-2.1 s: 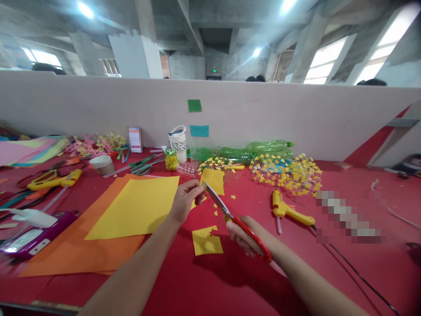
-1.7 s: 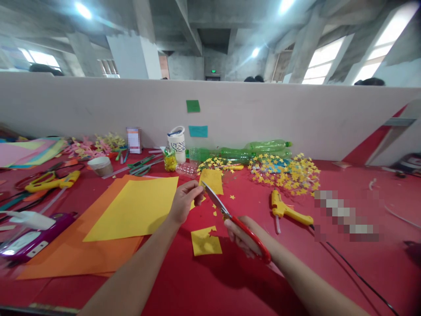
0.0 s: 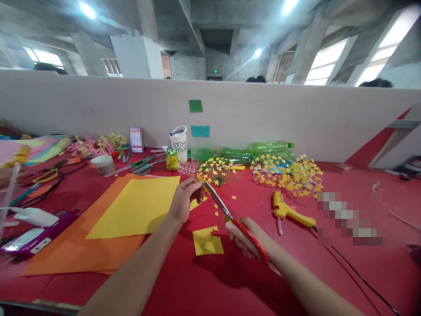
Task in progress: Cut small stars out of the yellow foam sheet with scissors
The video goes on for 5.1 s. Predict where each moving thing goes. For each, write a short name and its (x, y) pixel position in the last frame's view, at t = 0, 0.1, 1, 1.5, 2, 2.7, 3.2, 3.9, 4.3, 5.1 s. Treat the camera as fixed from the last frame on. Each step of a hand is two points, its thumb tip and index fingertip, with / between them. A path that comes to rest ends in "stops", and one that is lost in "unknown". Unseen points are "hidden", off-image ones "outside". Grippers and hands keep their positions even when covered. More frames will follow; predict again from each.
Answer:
red-handled scissors: (235, 221) (235, 221) (234, 220) (234, 220) (235, 221) (235, 221) (235, 221) (248, 204) (260, 200) (253, 201)
small yellow foam sheet: (206, 183) (206, 184) (205, 187) (206, 188) (208, 193) (215, 191) (214, 191) (228, 206) (238, 200) (232, 204)
left hand: (201, 184)/(201, 190) (201, 184)/(202, 190) (201, 185)/(201, 191) (200, 184)/(200, 188) (201, 185)/(202, 187) (204, 186)/(204, 192) (204, 187)/(205, 189) (218, 198)/(217, 205) (216, 203)/(216, 209) (227, 209)/(230, 213)
right hand: (225, 222)/(233, 239) (225, 223)/(233, 239) (225, 221)/(235, 239) (225, 222)/(235, 240) (225, 223)/(235, 240) (227, 223)/(233, 241) (226, 222)/(234, 241) (235, 210)/(242, 220) (244, 205)/(253, 214) (239, 208)/(247, 218)

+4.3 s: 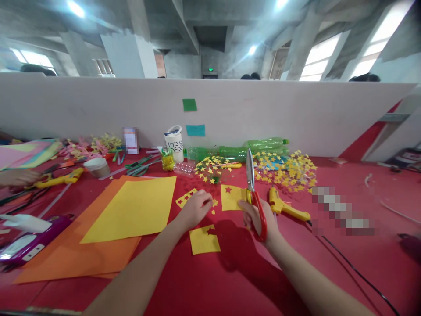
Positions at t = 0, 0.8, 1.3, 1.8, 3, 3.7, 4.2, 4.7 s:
red-handled scissors: (255, 197) (248, 199) (243, 204) (232, 214) stops
small yellow foam sheet: (234, 197) (227, 202) (222, 209) (196, 184) (196, 185) (191, 184) stops
left hand: (212, 202)/(212, 208) (223, 207)/(225, 211) (225, 210)/(226, 212) (201, 187)/(197, 186) (200, 186)/(199, 182) stops
right hand: (239, 202)/(248, 212) (234, 206)/(242, 215) (231, 210)/(238, 217) (224, 221)/(235, 227) (224, 219)/(231, 231) stops

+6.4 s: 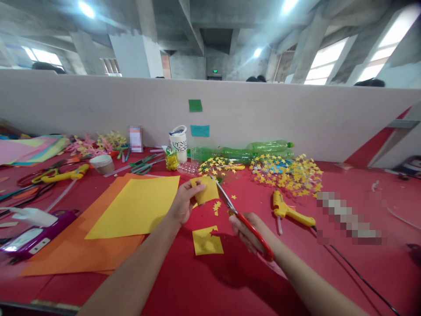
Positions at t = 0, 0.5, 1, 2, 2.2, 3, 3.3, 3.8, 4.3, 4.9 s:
small yellow foam sheet: (205, 190) (211, 183) (200, 178) (196, 173) (196, 172) (198, 174) (198, 174) (198, 174) (195, 174) (194, 180)
left hand: (203, 184)/(204, 184) (220, 196)/(227, 207) (209, 185)/(214, 193) (204, 184)/(199, 191) (201, 182)/(200, 186) (202, 183)/(201, 189) (202, 184)/(201, 188) (201, 183)/(200, 188) (202, 185)/(202, 189) (205, 187)/(205, 195)

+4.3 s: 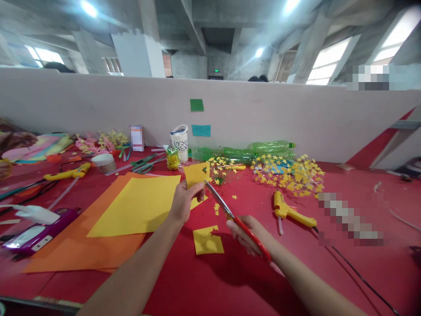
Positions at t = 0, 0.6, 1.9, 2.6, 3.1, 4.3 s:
small yellow foam sheet: (197, 174) (195, 179) (203, 170) (209, 172) (209, 174) (210, 176)

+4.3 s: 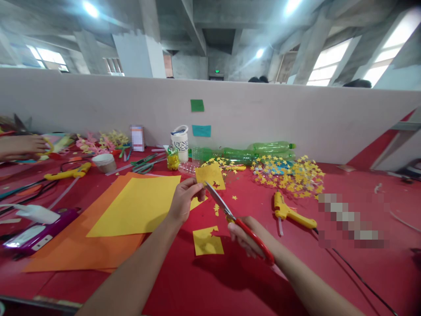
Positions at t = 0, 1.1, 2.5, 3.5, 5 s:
small yellow foam sheet: (210, 176) (210, 179) (204, 177) (211, 179) (210, 190)
left hand: (203, 185)/(205, 188) (201, 185)/(203, 190) (206, 188)/(206, 199) (205, 184)/(209, 189) (200, 187)/(200, 193)

